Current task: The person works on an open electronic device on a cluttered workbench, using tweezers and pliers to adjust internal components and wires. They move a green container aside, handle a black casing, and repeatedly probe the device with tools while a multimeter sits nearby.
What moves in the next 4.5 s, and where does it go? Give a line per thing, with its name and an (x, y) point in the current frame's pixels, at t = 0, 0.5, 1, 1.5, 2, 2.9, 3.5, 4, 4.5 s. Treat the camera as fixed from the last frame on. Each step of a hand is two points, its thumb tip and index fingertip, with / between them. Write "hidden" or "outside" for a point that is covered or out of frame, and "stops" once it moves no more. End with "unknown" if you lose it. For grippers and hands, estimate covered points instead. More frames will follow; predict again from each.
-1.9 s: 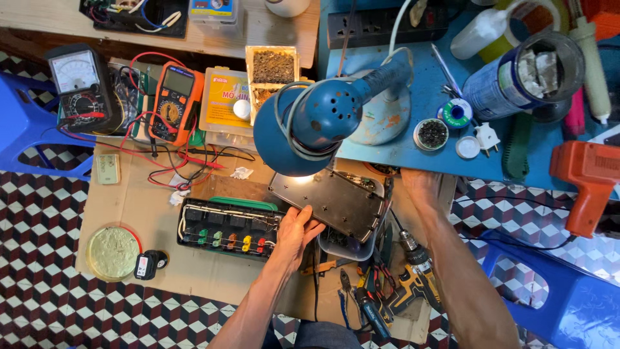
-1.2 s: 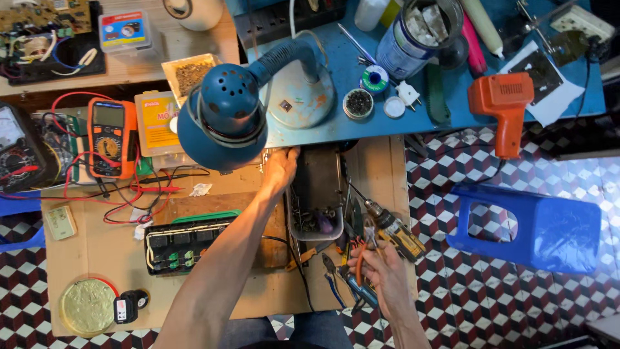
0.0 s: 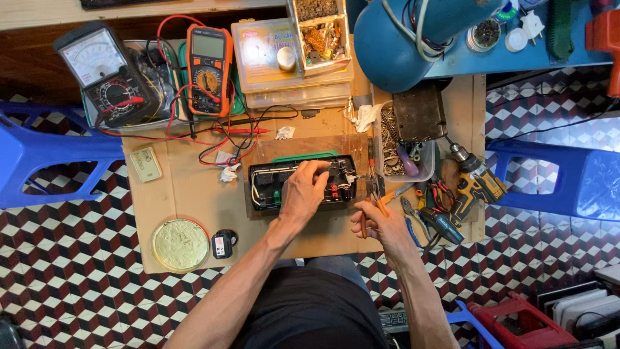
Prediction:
orange-handled pliers: (371, 203) (369, 196) (358, 183) (352, 180) (364, 203) (360, 207) (361, 203) (356, 200) (338, 197)
left hand: (324, 174)/(325, 165) (335, 171)/(333, 160) (335, 174)/(333, 168) (335, 173)/(332, 168) (341, 174)/(340, 168) (350, 183)/(347, 178) (321, 175)/(317, 163) stops
right hand: (366, 204)/(357, 207) (367, 194)/(355, 199) (352, 183)/(347, 178) (352, 179)/(342, 177) (360, 199)/(350, 205) (357, 205)/(348, 212) (357, 201)/(348, 208) (351, 200)/(344, 210) (333, 197)/(331, 209)

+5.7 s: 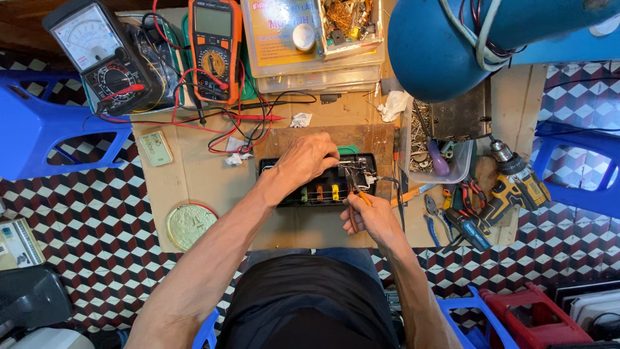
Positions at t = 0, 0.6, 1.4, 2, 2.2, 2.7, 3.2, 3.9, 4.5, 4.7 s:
orange-handled pliers: (356, 196) (357, 196) (360, 195) (378, 200) (377, 200) (377, 199) (378, 199) (371, 200) (384, 224) (381, 227)
left hand: (336, 163)/(334, 158) (336, 161)/(333, 158) (355, 165)/(354, 159) (359, 161)/(356, 161) (358, 161)/(357, 161) (357, 163)/(357, 160) (348, 150)/(353, 150) (230, 191)/(226, 181) (253, 182)/(252, 177) (257, 181)/(253, 172)
right hand: (353, 195)/(346, 206) (353, 195)/(346, 206) (356, 195)/(348, 206) (374, 200)/(366, 210) (374, 200)/(365, 207) (374, 198)/(364, 207) (375, 198)/(366, 207) (371, 201)/(362, 206) (381, 227)/(372, 227) (375, 228)/(366, 227)

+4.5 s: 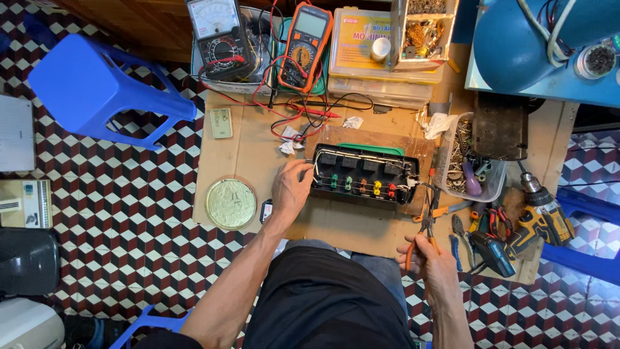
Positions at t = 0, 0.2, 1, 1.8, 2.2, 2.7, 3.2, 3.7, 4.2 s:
orange-handled pliers: (423, 236) (421, 236) (409, 227) (423, 208) (429, 201) (426, 202) (427, 202) (444, 172) (440, 161)
left hand: (310, 172)/(309, 169) (315, 172)/(312, 164) (333, 165)/(330, 151) (398, 177)/(399, 168) (417, 179)/(414, 172) (421, 173)/(417, 171) (422, 163)/(422, 160) (418, 180)/(417, 177) (428, 179)/(421, 176)
right hand: (421, 236)/(409, 238) (416, 235)/(404, 236) (408, 228)/(396, 229) (421, 207)/(409, 212) (426, 203)/(417, 212) (423, 203)/(416, 211) (424, 203)/(417, 208) (440, 180)/(441, 171) (435, 172)/(433, 165)

